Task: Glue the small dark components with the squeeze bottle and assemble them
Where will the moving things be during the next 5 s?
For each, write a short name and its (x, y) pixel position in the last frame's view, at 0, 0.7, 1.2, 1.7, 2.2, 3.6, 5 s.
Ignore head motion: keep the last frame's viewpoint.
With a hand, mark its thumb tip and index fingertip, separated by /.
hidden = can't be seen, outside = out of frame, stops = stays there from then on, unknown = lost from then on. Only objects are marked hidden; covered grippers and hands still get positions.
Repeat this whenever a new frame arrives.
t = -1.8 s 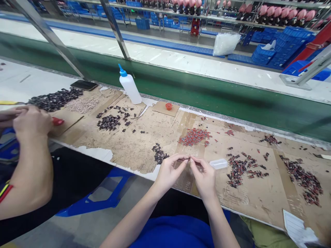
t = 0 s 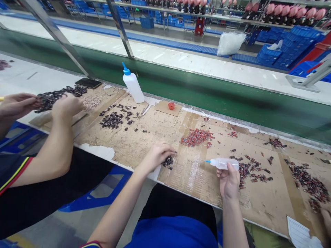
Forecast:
small clear squeeze bottle with blue tip: (224, 164) (206, 164) (206, 164) (205, 164) (215, 167) (218, 168) (218, 168)
small dark component: hidden (188, 165) (188, 164) (188, 165) (188, 163) (188, 155) (224, 164)
small red insert: hidden hidden hidden hidden hidden (192, 155) (224, 164)
left hand: (173, 152)/(175, 155) (186, 165)/(187, 165) (185, 165)/(187, 165) (185, 165)/(186, 165) (185, 165)/(187, 164) (185, 156)/(189, 155) (190, 162)/(192, 149)
right hand: (227, 161)/(222, 162) (205, 162)/(203, 168) (205, 162)/(204, 168) (204, 162)/(202, 167) (213, 165)/(218, 164) (193, 155)/(192, 156) (226, 168)/(226, 165)

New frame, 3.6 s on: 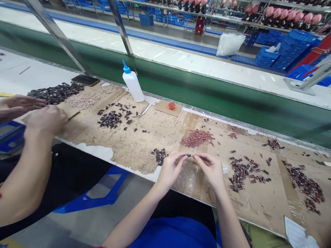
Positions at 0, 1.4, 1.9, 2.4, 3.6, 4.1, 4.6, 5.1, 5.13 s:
small clear squeeze bottle with blue tip: (224, 169) (224, 169) (218, 173) (222, 171) (209, 165) (208, 166) (225, 167) stops
small dark component: (189, 156) (225, 165) hidden hidden hidden hidden hidden hidden hidden
small red insert: (193, 156) (225, 165) hidden hidden hidden hidden hidden hidden hidden
left hand: (186, 157)/(190, 156) (191, 163)/(193, 150) (163, 149)/(166, 152) (188, 165)/(189, 166) (187, 165)/(188, 157) (187, 164)/(188, 158) (186, 164)/(188, 163) (184, 160)/(188, 159) (183, 160)/(188, 159)
right hand: (194, 157)/(193, 157) (226, 169)/(226, 166) (215, 171)/(214, 165) (214, 167)/(213, 165) (204, 162)/(203, 165) (204, 162)/(203, 165) (221, 164)/(225, 161) (196, 162)/(188, 163) (194, 162)/(188, 163)

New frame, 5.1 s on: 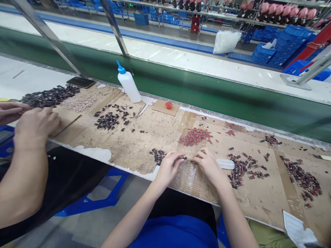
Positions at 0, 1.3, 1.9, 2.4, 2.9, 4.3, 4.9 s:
small clear squeeze bottle with blue tip: (223, 164) (223, 164) (223, 164) (223, 164) (222, 164) (208, 166) (207, 164)
small dark component: (185, 158) (191, 160) (192, 160) (229, 159) hidden hidden hidden
small red insert: (191, 160) (193, 160) (194, 160) (229, 159) hidden hidden hidden
left hand: (182, 158)/(186, 157) (190, 162)/(193, 162) (191, 163)/(194, 161) (189, 159)/(190, 145) (166, 157)/(173, 160) (185, 164)/(188, 161) (185, 164)/(188, 163)
right hand: (193, 160)/(187, 161) (193, 160)/(190, 161) (195, 162)/(191, 161) (228, 162)/(228, 158) (221, 166)/(221, 161) (206, 162)/(204, 168) (205, 161)/(203, 166)

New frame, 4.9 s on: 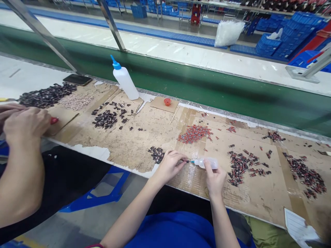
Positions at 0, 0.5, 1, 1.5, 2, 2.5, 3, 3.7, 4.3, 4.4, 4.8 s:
small clear squeeze bottle with blue tip: (205, 163) (205, 163) (206, 161) (194, 170) (194, 170) (194, 170) (194, 170) (204, 170) (224, 168) (224, 167) (209, 167)
small dark component: (188, 161) (187, 161) (185, 159) (183, 155) (187, 154) (187, 155) (189, 157) hidden hidden hidden hidden
small red insert: hidden hidden hidden (204, 151) (193, 153) (189, 155) (190, 157) hidden hidden hidden hidden
left hand: (184, 162)/(187, 161) (184, 162)/(187, 161) (182, 159)/(186, 160) (180, 157)/(184, 157) (184, 156)/(188, 154) (186, 157)/(189, 156) (189, 159)/(190, 158) (157, 146)/(160, 146) (170, 151)/(174, 154) (181, 158)/(183, 160) (183, 164)/(187, 163)
right hand: (205, 159)/(203, 164) (204, 160)/(202, 164) (211, 157)/(216, 155) (206, 151)/(204, 151) (194, 152)/(192, 152) (188, 156)/(187, 156) (191, 158)/(189, 157) (204, 172)/(206, 161) (223, 165)/(221, 164) (225, 163)/(222, 162) (209, 163)/(209, 167)

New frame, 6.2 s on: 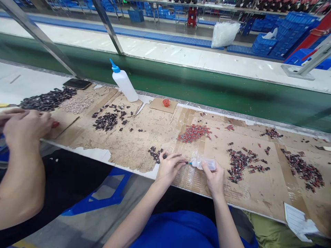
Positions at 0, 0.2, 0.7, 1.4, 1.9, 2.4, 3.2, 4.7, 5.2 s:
small clear squeeze bottle with blue tip: (203, 164) (203, 164) (209, 162) (205, 168) (205, 168) (205, 168) (204, 182) (206, 164) (203, 161)
small dark component: (187, 163) (187, 162) (187, 162) (181, 154) (182, 152) (182, 151) (203, 155) hidden hidden
small red insert: hidden hidden hidden (208, 136) (185, 152) (183, 151) (204, 155) hidden hidden
left hand: (183, 162)/(186, 163) (183, 162)/(186, 163) (182, 162)/(186, 163) (177, 154)/(182, 155) (178, 153)/(182, 153) (179, 154)/(182, 151) (202, 157)/(203, 153) (184, 161)/(188, 155) (184, 160)/(186, 156)
right hand: (202, 161)/(203, 167) (202, 161)/(203, 166) (208, 160)/(213, 160) (207, 139)/(204, 141) (184, 153)/(183, 154) (184, 153)/(182, 154) (204, 185)/(203, 178) (205, 159)/(204, 162) (200, 158)/(200, 163)

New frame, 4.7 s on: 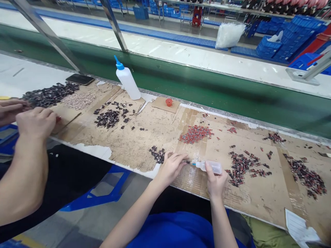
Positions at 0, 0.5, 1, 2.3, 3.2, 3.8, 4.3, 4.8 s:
small dark component: (188, 162) (188, 163) (188, 162) (184, 154) (186, 154) (188, 158) (190, 158) (196, 160)
small red insert: hidden hidden hidden (216, 138) (200, 146) (190, 157) (191, 158) (197, 160)
left hand: (184, 162)/(189, 156) (185, 162)/(187, 157) (186, 162)/(187, 158) (181, 155)/(185, 155) (182, 155)/(187, 154) (186, 158)/(190, 158) (187, 159)/(190, 159) (194, 162)/(197, 161)
right hand: (206, 161)/(205, 164) (202, 161)/(201, 166) (204, 161)/(203, 165) (217, 137)/(215, 139) (200, 145)/(199, 148) (191, 158)/(188, 158) (191, 160)/(189, 161) (198, 164)/(196, 161)

